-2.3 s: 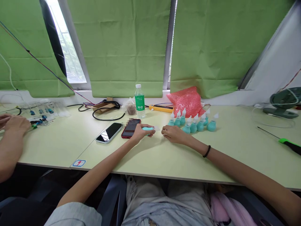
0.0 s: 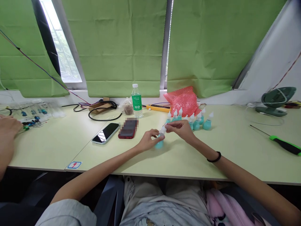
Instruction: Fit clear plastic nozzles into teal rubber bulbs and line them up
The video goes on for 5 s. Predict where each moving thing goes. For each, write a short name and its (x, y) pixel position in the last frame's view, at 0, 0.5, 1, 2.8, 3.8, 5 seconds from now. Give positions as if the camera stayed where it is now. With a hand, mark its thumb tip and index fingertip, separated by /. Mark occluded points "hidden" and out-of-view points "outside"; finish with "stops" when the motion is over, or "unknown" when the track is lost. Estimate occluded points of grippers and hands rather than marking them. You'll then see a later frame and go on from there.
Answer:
teal rubber bulb: (159, 143) (158, 121) stops
clear plastic nozzle: (163, 130) (157, 113) stops
left hand: (165, 139)/(165, 142) (160, 117)/(158, 116) (159, 119)/(158, 113) (154, 134)/(160, 126) (105, 132)/(109, 130) (158, 121)/(156, 117)
right hand: (167, 128)/(165, 126) outside outside (161, 141)/(154, 136) unknown

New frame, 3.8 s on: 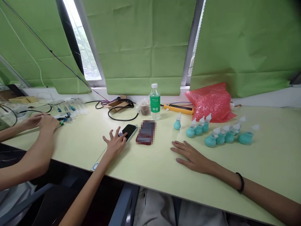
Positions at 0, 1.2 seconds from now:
left hand: (124, 137)/(128, 134) (180, 127)/(178, 122)

